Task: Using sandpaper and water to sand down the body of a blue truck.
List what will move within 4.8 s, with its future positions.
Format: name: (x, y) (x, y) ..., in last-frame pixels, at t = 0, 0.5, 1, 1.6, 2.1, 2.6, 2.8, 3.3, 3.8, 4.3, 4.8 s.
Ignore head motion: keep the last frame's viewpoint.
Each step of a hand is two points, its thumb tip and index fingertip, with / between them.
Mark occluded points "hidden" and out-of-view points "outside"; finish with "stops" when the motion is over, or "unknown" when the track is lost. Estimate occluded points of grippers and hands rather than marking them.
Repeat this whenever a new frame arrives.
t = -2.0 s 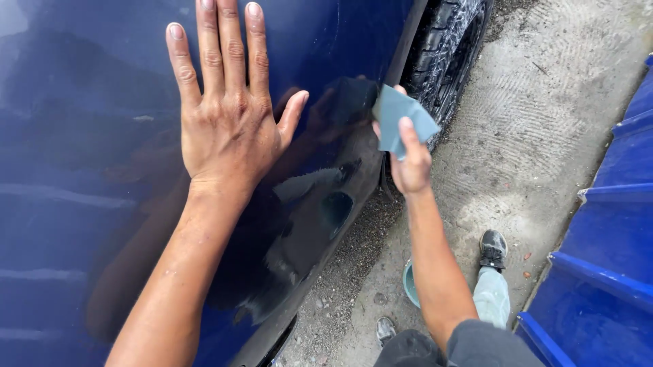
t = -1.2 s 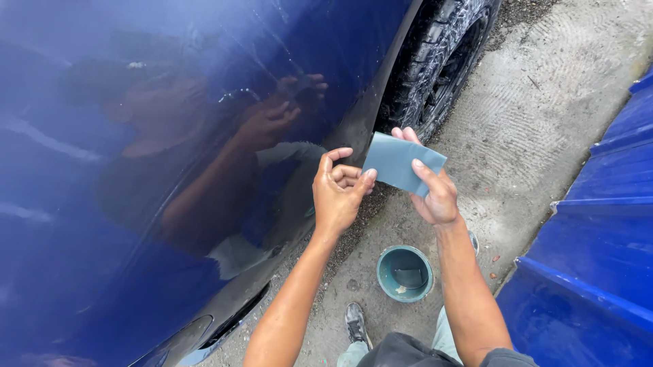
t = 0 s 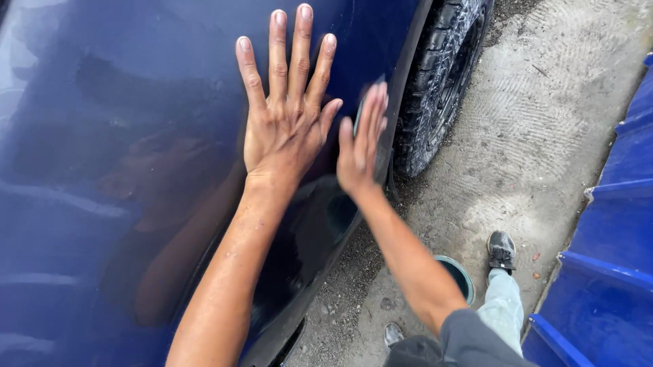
folded blue-gray sandpaper: (365, 104) (349, 70) (344, 162) (360, 73) (384, 41) (385, 55) (368, 139) (389, 73) (371, 15) (355, 88) (342, 150)
left hand: (339, 98)/(326, 35) (336, 90)/(323, 34) (343, 77)/(324, 24) (334, 92)/(319, 22) (336, 104)/(319, 28) (335, 101)/(315, 27) (336, 102)/(319, 25) (342, 107)/(325, 30) (327, 86)/(322, 26) (336, 80)/(320, 23) (328, 83)/(315, 29)
right hand: (346, 128)/(375, 97) (333, 117)/(358, 77) (327, 165)/(350, 130) (335, 104)/(366, 62) (359, 75)/(388, 41) (365, 89)/(393, 58) (352, 146)/(378, 118) (369, 93)/(398, 68) (346, 60)/(380, 13) (301, 126)/(325, 76) (327, 148)/(356, 110)

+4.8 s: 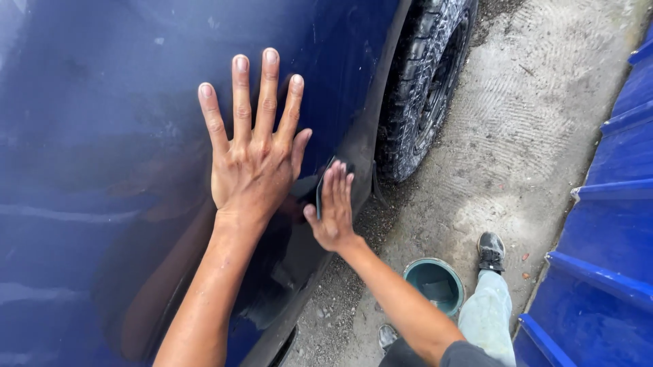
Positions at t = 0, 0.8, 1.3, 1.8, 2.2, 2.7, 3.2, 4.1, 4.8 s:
folded blue-gray sandpaper: (326, 183) (359, 170) (341, 158) (305, 83) (320, 128) (363, 118) (366, 114) (419, 8) (356, 95)
left hand: (308, 128)/(293, 79) (296, 128)/(284, 80) (298, 131)/(285, 77) (295, 132)/(284, 91) (296, 139)/(285, 96) (307, 147)/(289, 87) (310, 147)/(286, 90) (337, 122)/(327, 53) (309, 127)/(319, 70)
right hand: (312, 182)/(338, 145) (354, 162)/(370, 137) (326, 172)/(353, 141) (296, 134)/(309, 94) (303, 178)/(317, 131) (339, 147)/(362, 118) (353, 132)/(374, 102) (396, 39)/(419, 5) (342, 119)/(369, 62)

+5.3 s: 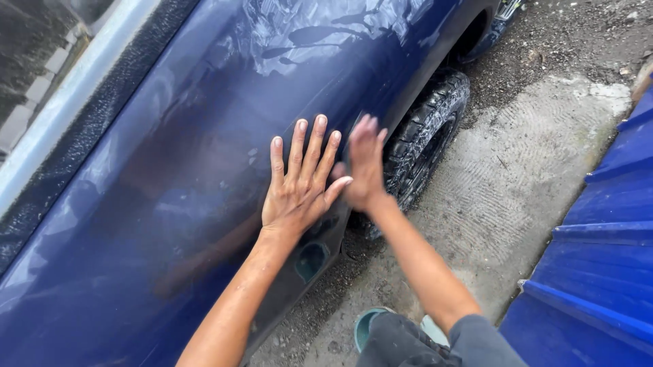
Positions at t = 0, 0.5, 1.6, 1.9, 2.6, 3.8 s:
folded blue-gray sandpaper: (354, 137) (366, 93) (377, 126) (403, 94) (391, 124) (382, 91)
left hand: (349, 179)/(334, 130) (354, 179)/(336, 127) (341, 169)/(334, 131) (341, 176)/(333, 133) (335, 172)/(326, 129) (393, 54)/outside
right hand: (339, 157)/(364, 123) (343, 130)/(367, 94) (361, 139)/(391, 109) (382, 114)/(408, 86) (380, 125)/(405, 101) (380, 85)/(400, 67)

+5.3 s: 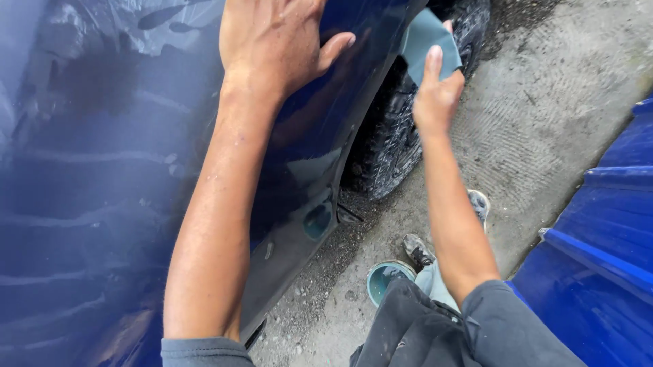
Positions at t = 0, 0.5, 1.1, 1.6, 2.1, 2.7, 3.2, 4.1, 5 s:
folded blue-gray sandpaper: (428, 47) (387, 54) (348, 130) (384, 57) (397, 50) outside outside outside outside
right hand: (429, 55)/(442, 30) (361, 101)/(388, 66) (336, 145)/(362, 110) (375, 72)/(407, 36) (387, 53)/(421, 16) outside outside outside outside

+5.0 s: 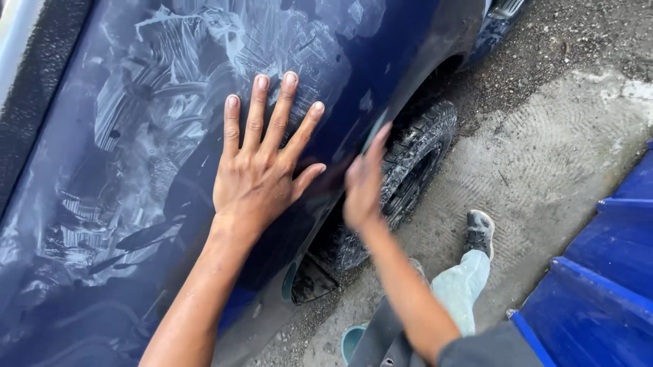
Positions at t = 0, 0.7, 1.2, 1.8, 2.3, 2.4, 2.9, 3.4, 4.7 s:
folded blue-gray sandpaper: (375, 131) (411, 98) (449, 72) (476, 97) (538, 186) (541, 187) (525, 192) (471, 209) (495, 83)
left hand: (324, 167)/(321, 100) (328, 174)/(320, 111) (325, 232)/(315, 197) (390, 167)/(389, 137) (443, 99)/(451, 68) (449, 92)/(456, 64) (403, 134)/(408, 102) (320, 225)/(319, 199) (279, 150)/(217, 147)
right hand: (360, 158)/(387, 126) (393, 119)/(421, 94) (433, 88)/(451, 69) (484, 98)/(471, 105) (545, 184)/(537, 185) (545, 185)/(541, 184) (529, 191)/(533, 188) (475, 210)/(478, 204) (494, 85)/(499, 76)

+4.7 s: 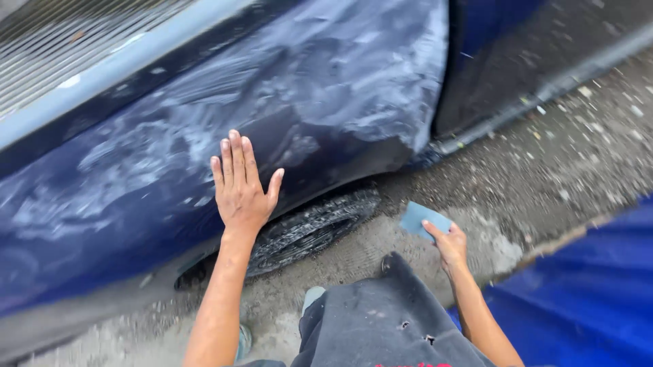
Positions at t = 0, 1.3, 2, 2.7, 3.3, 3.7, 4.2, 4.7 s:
folded blue-gray sandpaper: (425, 222) (431, 118) (447, 101) (461, 183) (484, 244) (471, 240) (494, 260) (435, 223)
left hand: (277, 170)/(238, 138) (339, 111)/(297, 78) (339, 105)/(298, 72) (438, 120)/(463, 81) (430, 150)/(446, 123) (450, 134)/(473, 107) (426, 162)/(438, 147) (357, 223)/(345, 215)
right hand: (424, 223)/(430, 220) (424, 134)/(448, 98) (437, 95)/(459, 82) (462, 174)/(464, 168) (488, 237)/(488, 232) (477, 235)/(476, 230) (496, 254)/(494, 249) (439, 219)/(429, 210)

